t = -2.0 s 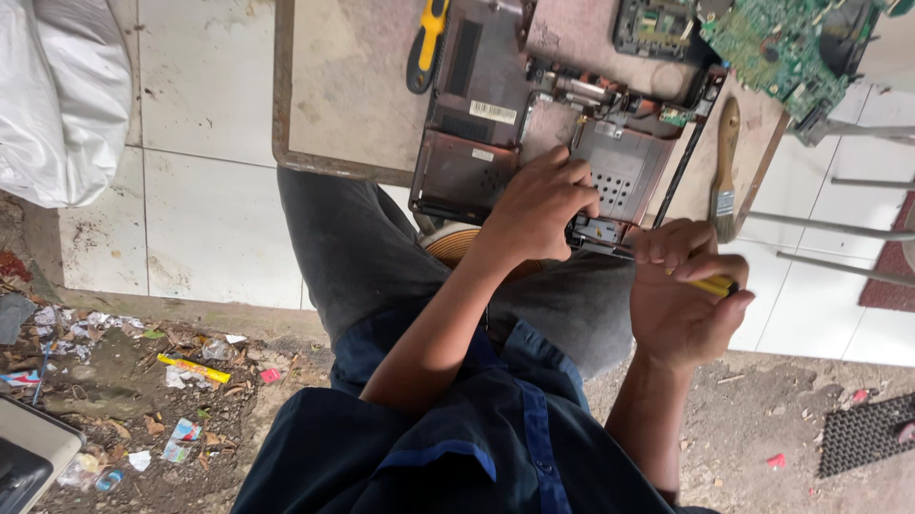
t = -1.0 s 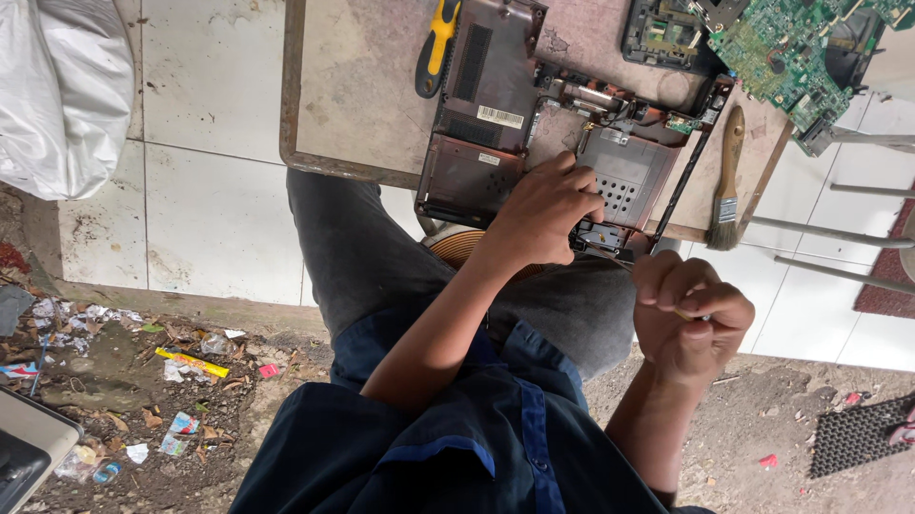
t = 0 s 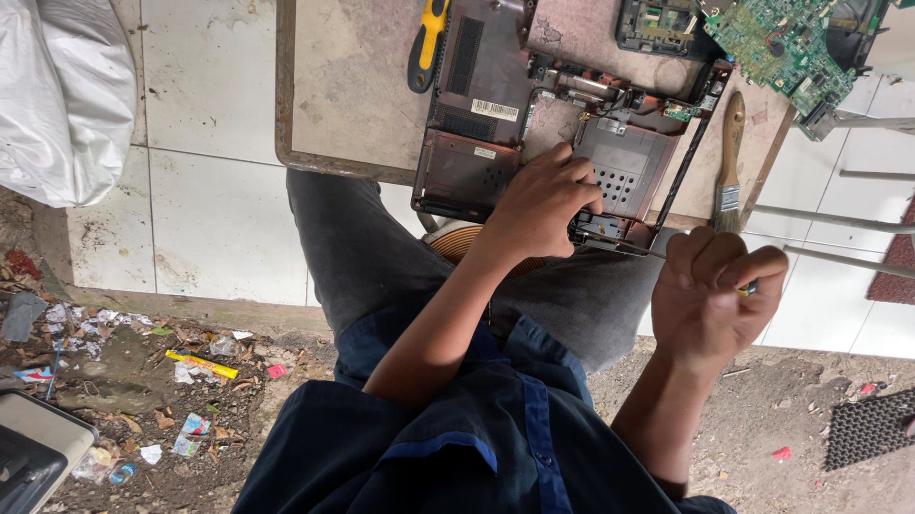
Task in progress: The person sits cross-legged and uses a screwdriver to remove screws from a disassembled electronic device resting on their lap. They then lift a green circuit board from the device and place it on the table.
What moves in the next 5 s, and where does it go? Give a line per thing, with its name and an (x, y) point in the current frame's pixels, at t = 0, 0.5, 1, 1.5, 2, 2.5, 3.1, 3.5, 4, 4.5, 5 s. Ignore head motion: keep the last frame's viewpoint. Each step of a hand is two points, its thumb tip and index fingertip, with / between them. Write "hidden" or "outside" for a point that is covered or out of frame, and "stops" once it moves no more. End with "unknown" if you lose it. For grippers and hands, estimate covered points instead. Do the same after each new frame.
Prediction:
thin yellow screwdriver: (739, 287) (697, 302) (679, 290) (746, 297) (681, 295) (742, 295) (715, 290) (690, 286) (743, 268) (737, 299) (816, 306)
left hand: (565, 233)/(589, 212) (564, 235)/(588, 211) (563, 231)/(587, 211) (565, 233)/(588, 212) (563, 233)/(586, 212) (565, 231)/(587, 212) (565, 233)/(588, 213) (564, 235)/(591, 213) (566, 233)/(593, 212) (566, 234)/(595, 211) (610, 228)/(608, 207)
right hand: (724, 286)/(725, 287) (684, 315)/(689, 289) (702, 313)/(703, 288) (745, 285)/(743, 277) (708, 317)/(677, 287) (740, 302)/(720, 299) (745, 298)/(723, 277) (711, 309)/(703, 286) (763, 277)/(746, 258) (715, 298)/(736, 288) (821, 294)/(858, 299)

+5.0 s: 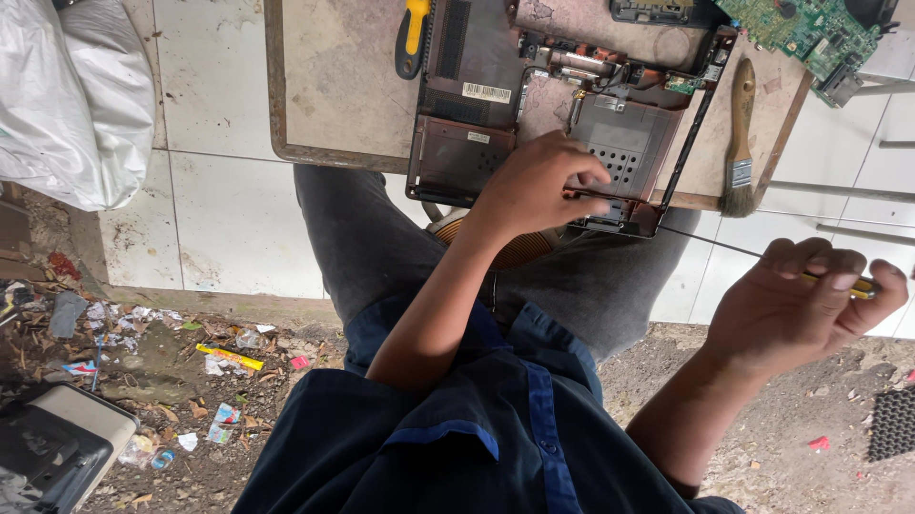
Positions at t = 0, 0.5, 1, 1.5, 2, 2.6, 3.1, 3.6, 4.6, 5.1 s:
thin yellow screwdriver: (829, 283) (826, 296) (715, 150) (638, 161) (664, 165) (664, 166) (679, 163) (680, 163) (668, 163) (635, 155)
left hand: (609, 209)/(607, 188) (598, 189)/(603, 195) (577, 116)/(576, 77) (659, 87)/(674, 73) (694, 88)/(725, 44) (679, 102)/(700, 79) (666, 95)/(693, 76) (657, 99)/(681, 83) (637, 119)/(669, 100) (606, 126)/(644, 110)
right hand: (835, 269)/(875, 273) (816, 289)/(824, 274) (668, 125)/(670, 102) (601, 146)/(620, 128) (603, 150)/(619, 139) (603, 149)/(618, 145) (611, 146)/(625, 142) (614, 148)/(623, 148) (608, 139)/(617, 152) (607, 139)/(628, 140)

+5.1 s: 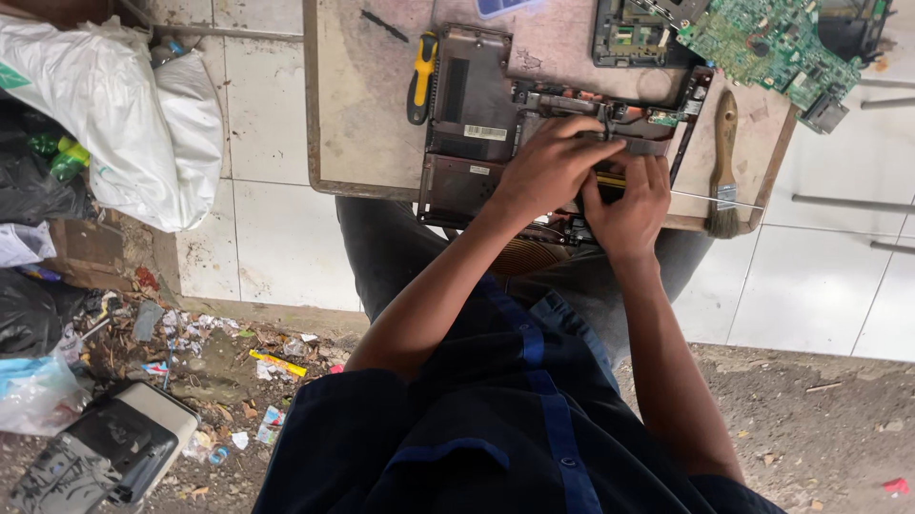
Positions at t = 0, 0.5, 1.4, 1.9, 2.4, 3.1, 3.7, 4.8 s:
thin yellow screwdriver: (618, 181) (614, 182) (650, 189) (628, 193) (614, 184) (608, 184) (595, 176) (596, 172)
left hand: (592, 156)/(623, 142) (588, 155)/(618, 140) (606, 208)/(617, 209) (693, 349)/(725, 303) (525, 125)/(542, 117) (534, 108)/(541, 90) (519, 104)/(529, 79) (516, 102)/(526, 77)
right hand: (591, 168)/(610, 168) (593, 167)/(605, 154) (596, 171)/(598, 150) (597, 171)/(604, 155) (593, 169)/(600, 152) (589, 169)/(592, 163) (574, 163)/(580, 155) (577, 155)/(581, 148)

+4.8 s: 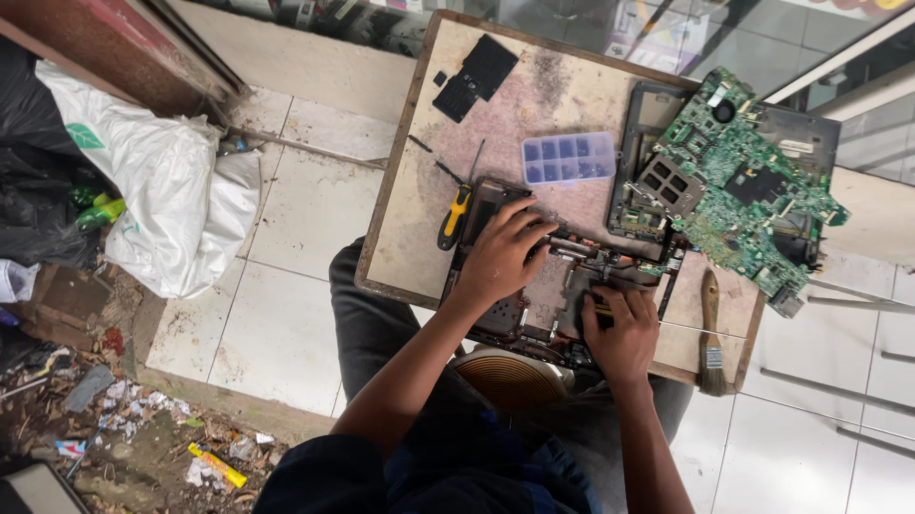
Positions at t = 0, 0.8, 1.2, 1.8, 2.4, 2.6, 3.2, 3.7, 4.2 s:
thin yellow screwdriver: (608, 310) (612, 310) (611, 307) (610, 309) (613, 309) (614, 311) (614, 310) (621, 311) (627, 313)
screwdriver with thick yellow and black handle: (453, 217) (453, 217) (453, 217) (462, 213) (450, 172) (529, 117) (535, 127) stops
green motherboard: (735, 186) (735, 186) (735, 186) (735, 186) (735, 186) (735, 186) (735, 186) (754, 199) (764, 202)
left hand: (549, 243)/(559, 226) (537, 233)/(558, 210) (540, 233)/(558, 214) (476, 212)/(482, 195) (451, 193)/(442, 161) (520, 140)/(532, 102) (631, 187)/(657, 141) (708, 193)/(691, 92) (717, 152)/(695, 150)

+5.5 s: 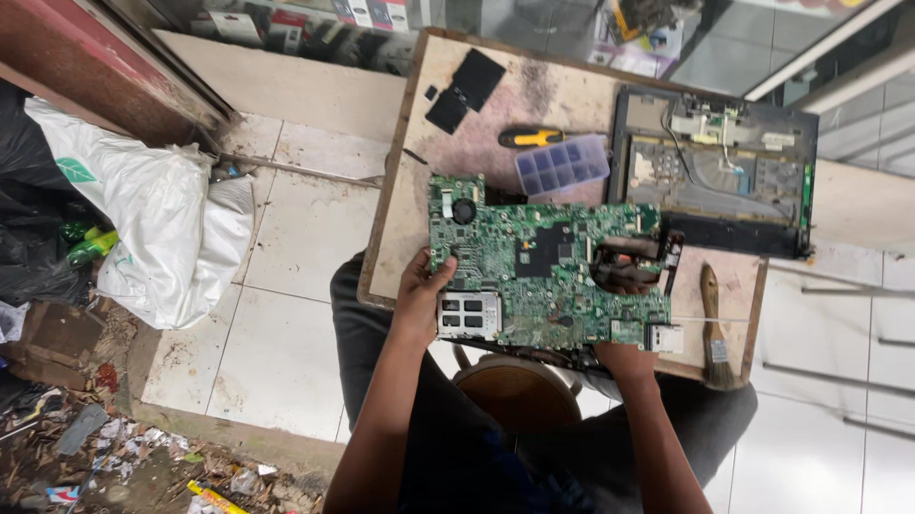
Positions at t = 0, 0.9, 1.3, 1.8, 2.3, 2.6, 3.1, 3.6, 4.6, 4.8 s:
thin yellow screwdriver: (693, 320) (723, 313) (689, 311) (703, 297) (691, 276) (702, 259) (584, 146) (569, 138) (721, 294) (695, 357)
green motherboard: (540, 271) (540, 260) (529, 259) (524, 268) (522, 254) (522, 253) (515, 255) (515, 255) (508, 263) (528, 270)
blue plastic compartment box: (563, 164) (563, 164) (563, 164) (563, 164) (563, 164) (563, 164) (563, 168) (552, 148) (562, 141) (562, 141)
dark brown laptop bottom case: (608, 271) (603, 268) (601, 282) (606, 277) (603, 266) (629, 300) stops
left hand: (450, 261)/(446, 258) (449, 254)/(446, 255) (447, 259)/(436, 269) (446, 263)/(436, 256) (447, 247)/(432, 249) (445, 250)/(429, 254) (446, 251)/(432, 254) (445, 256)/(432, 256) (421, 264)/(405, 252) (435, 269)/(419, 257)
right hand: (593, 312)/(604, 321) (640, 308)/(636, 314) (673, 319)/(677, 286) (690, 272)/(690, 271) (673, 255)/(680, 256) (661, 236)/(685, 210) (583, 175)/(558, 112) (559, 178)/(542, 106) (674, 289)/(681, 248) (664, 342)/(665, 321)

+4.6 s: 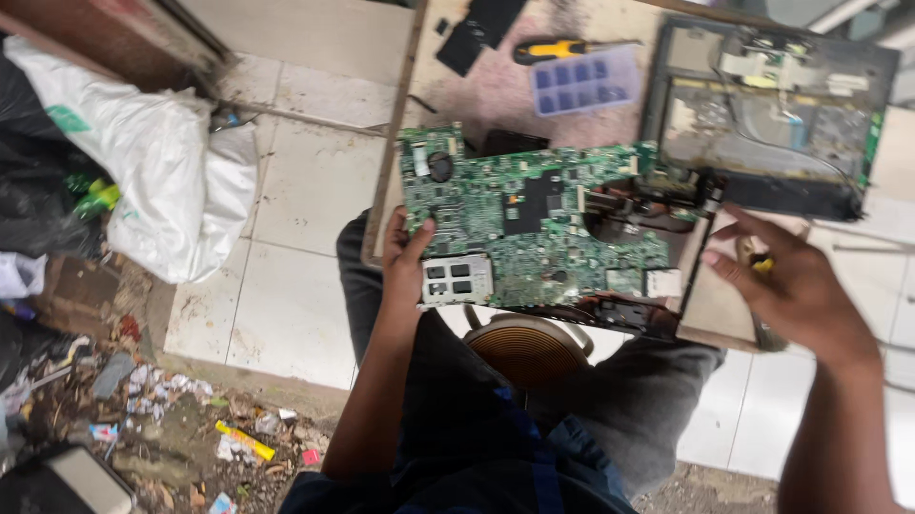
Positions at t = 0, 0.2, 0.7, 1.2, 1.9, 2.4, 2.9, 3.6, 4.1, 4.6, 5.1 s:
thin yellow screwdriver: (762, 266) (723, 331) (716, 380) (708, 374) (696, 353) (700, 348) (692, 331) (735, 336) (723, 279) stops
green motherboard: (522, 226) (544, 236) (583, 272) (584, 261) (581, 249) (584, 247) (580, 244) (585, 249) (572, 241) stops
dark brown laptop bottom case: (608, 228) (608, 228) (608, 228) (608, 228) (608, 228) (608, 228) (608, 228) (608, 228) (656, 254) stops
left hand: (428, 228)/(411, 215) (443, 235)/(425, 221) (506, 250)/(498, 237) (503, 238)/(490, 215) (501, 238)/(475, 210) (494, 242)/(481, 220) (522, 347)/(527, 262) (547, 338)/(551, 261) (651, 350)/(679, 278) (652, 349)/(655, 287) (671, 331)/(685, 293)
right hand: (708, 261)/(719, 212) (690, 315)/(692, 291) (694, 341)/(686, 332) (690, 332)/(685, 327) (675, 316)/(683, 308) (682, 314)/(702, 309) (674, 309)/(685, 316) (707, 300)/(722, 285) (700, 249)/(693, 253) (702, 251)/(693, 258) (701, 254)/(692, 264)

